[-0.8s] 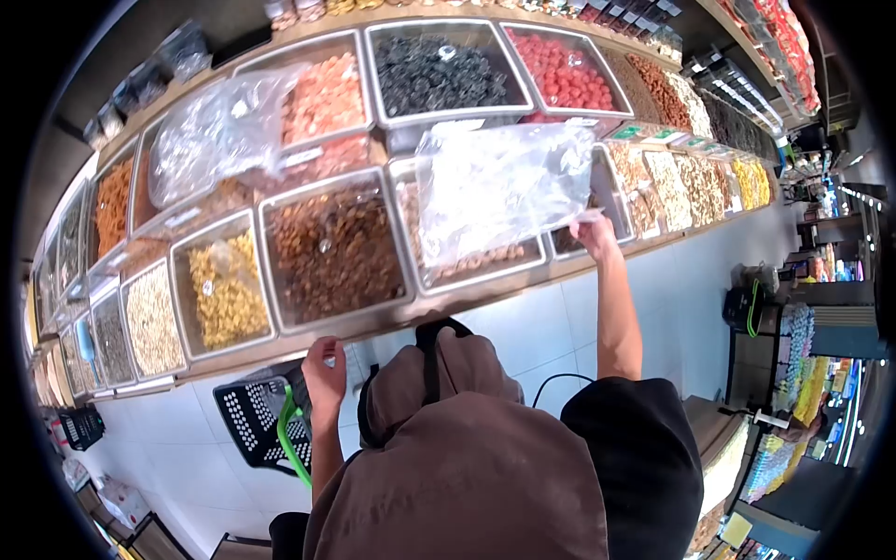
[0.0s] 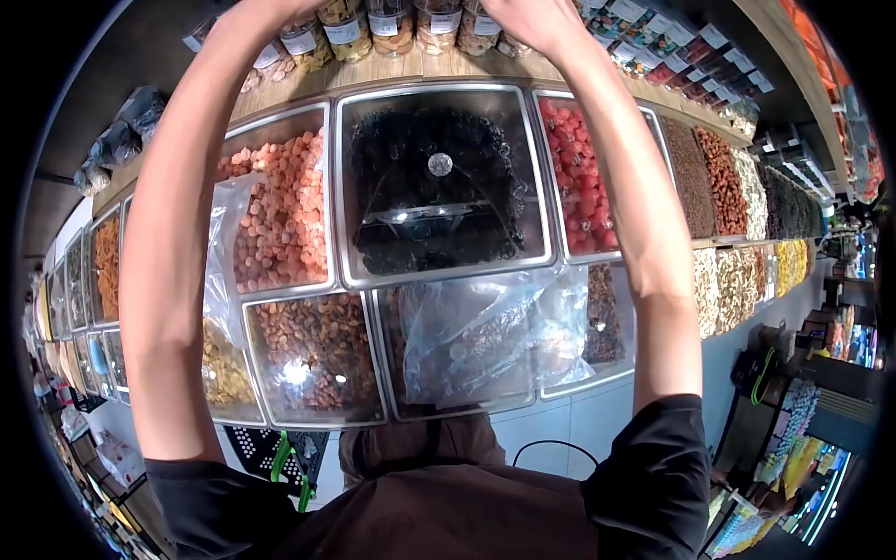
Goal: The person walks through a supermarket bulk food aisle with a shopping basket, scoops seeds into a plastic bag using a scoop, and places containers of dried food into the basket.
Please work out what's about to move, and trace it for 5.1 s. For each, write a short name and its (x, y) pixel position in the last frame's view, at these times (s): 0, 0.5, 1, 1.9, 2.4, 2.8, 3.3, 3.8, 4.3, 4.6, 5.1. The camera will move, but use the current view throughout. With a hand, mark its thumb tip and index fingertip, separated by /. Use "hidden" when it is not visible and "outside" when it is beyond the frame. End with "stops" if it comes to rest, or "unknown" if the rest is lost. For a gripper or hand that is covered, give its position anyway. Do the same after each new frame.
clear jar of yellow dried food: hidden hidden hidden (335, 528) outside outside outside outside (252, 499) (280, 448) (280, 448)
clear jar of dark brown dried food: hidden hidden hidden (363, 484) outside outside outside (268, 557) (256, 491) (279, 442) (296, 420)

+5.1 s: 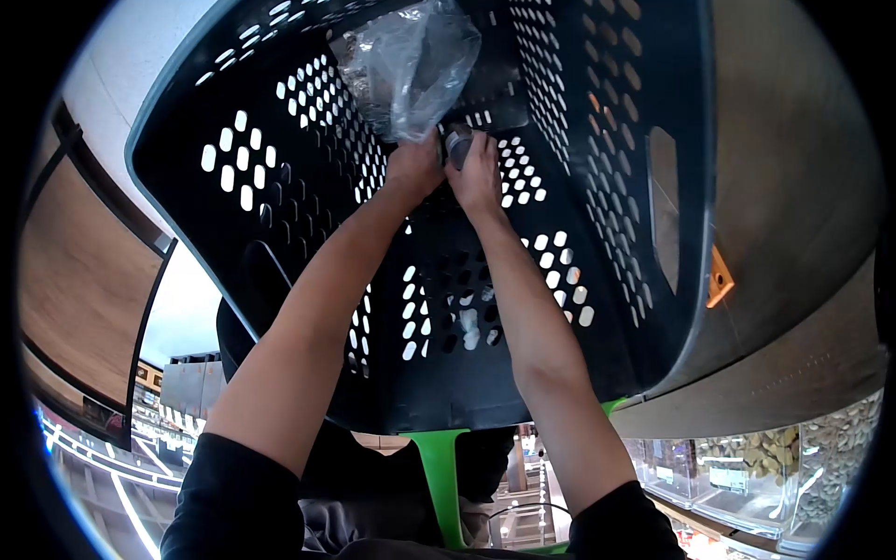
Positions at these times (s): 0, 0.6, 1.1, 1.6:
clear jar of dark brown dried food: (458, 148) (475, 251) stops
black shopping basket with green handle: (434, 210) (434, 210) (480, 357) (424, 322)
left hand: (443, 168)/(429, 134) (491, 458)/(472, 439) (545, 559)/(536, 543) outside
right hand: (453, 165)/(475, 140) (535, 405)/(553, 383) (591, 553)/outside outside

